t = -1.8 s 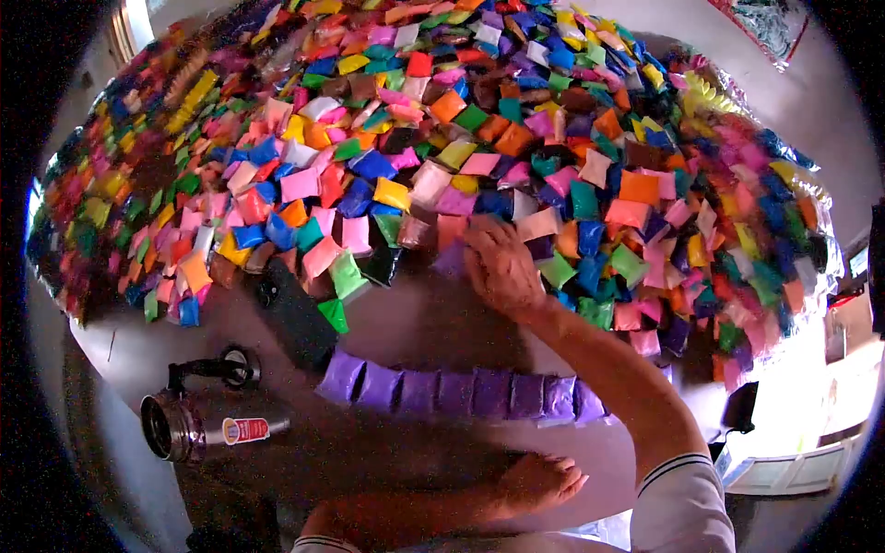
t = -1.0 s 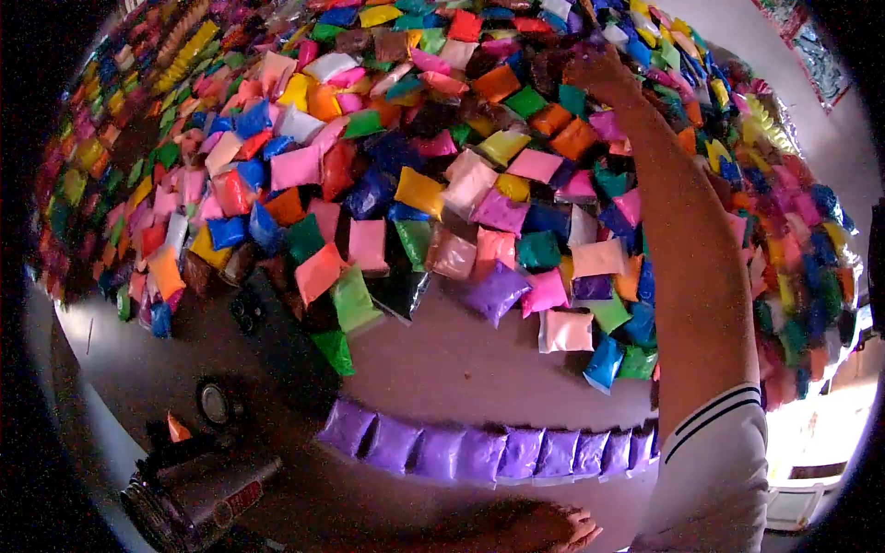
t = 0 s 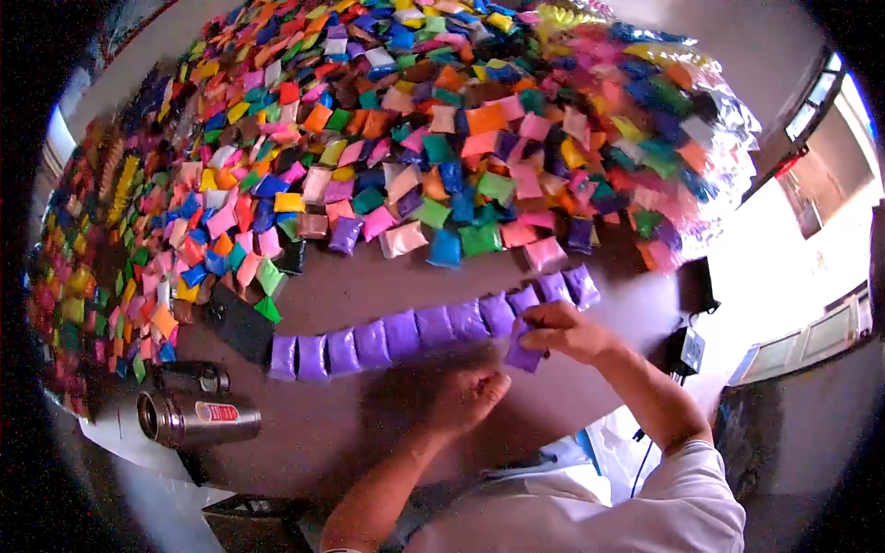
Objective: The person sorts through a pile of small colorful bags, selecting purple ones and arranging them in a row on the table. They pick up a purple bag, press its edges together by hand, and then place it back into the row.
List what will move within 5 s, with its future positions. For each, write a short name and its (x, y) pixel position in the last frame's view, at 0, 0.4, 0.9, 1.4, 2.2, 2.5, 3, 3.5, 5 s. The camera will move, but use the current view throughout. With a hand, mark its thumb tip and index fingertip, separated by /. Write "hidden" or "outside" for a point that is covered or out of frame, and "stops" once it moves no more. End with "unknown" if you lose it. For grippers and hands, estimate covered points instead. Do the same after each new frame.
small purple bag: (524, 346) (517, 395) (499, 382) (499, 381) (484, 376) (493, 385) (492, 383) (490, 387) (531, 450)
left hand: (504, 383)/(498, 390) (479, 386)/(477, 384) (500, 393)/(495, 395) (508, 404)/(499, 397) (506, 401)/(497, 396) (507, 404)/(498, 394) (505, 406)/(499, 399) (498, 400)/(497, 399) (505, 441)/(497, 435)
right hand: (522, 344)/(513, 338) (502, 383)/(485, 365) (587, 236)/(601, 224) (552, 179)/(576, 164) (453, 147)/(455, 110) (538, 269)/(543, 224) (450, 256)/(432, 225) (534, 264)/(524, 266) (529, 423)/(518, 429)

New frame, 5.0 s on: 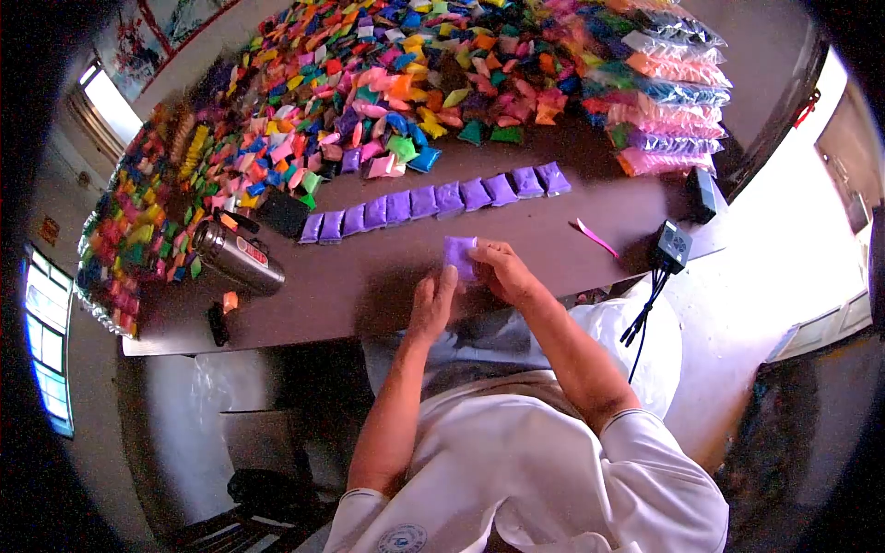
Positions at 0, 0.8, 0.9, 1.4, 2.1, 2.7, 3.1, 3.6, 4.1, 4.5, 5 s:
small purple bag: (460, 257) (461, 265) (463, 267) (461, 271) (462, 270) (469, 281) (480, 274) (475, 273) (480, 273) (473, 286) (469, 276)
left hand: (452, 269)/(457, 281) (450, 281)/(452, 284) (452, 284)/(451, 286) (454, 288)/(452, 293) (459, 289)/(458, 300) (458, 289)/(461, 297) (468, 296)/(467, 297) (468, 297)/(468, 298) (472, 302)/(471, 289) (478, 308)/(473, 299) (467, 312)/(461, 301)
right hand: (470, 249)/(462, 256) (460, 273)/(461, 276) (460, 277)/(458, 281) (462, 272)/(459, 286) (464, 277)/(457, 286) (479, 273)/(460, 270) (472, 277)/(472, 271) (470, 278)/(473, 284) (474, 280)/(484, 279) (477, 281)/(482, 285) (479, 270)/(495, 277)

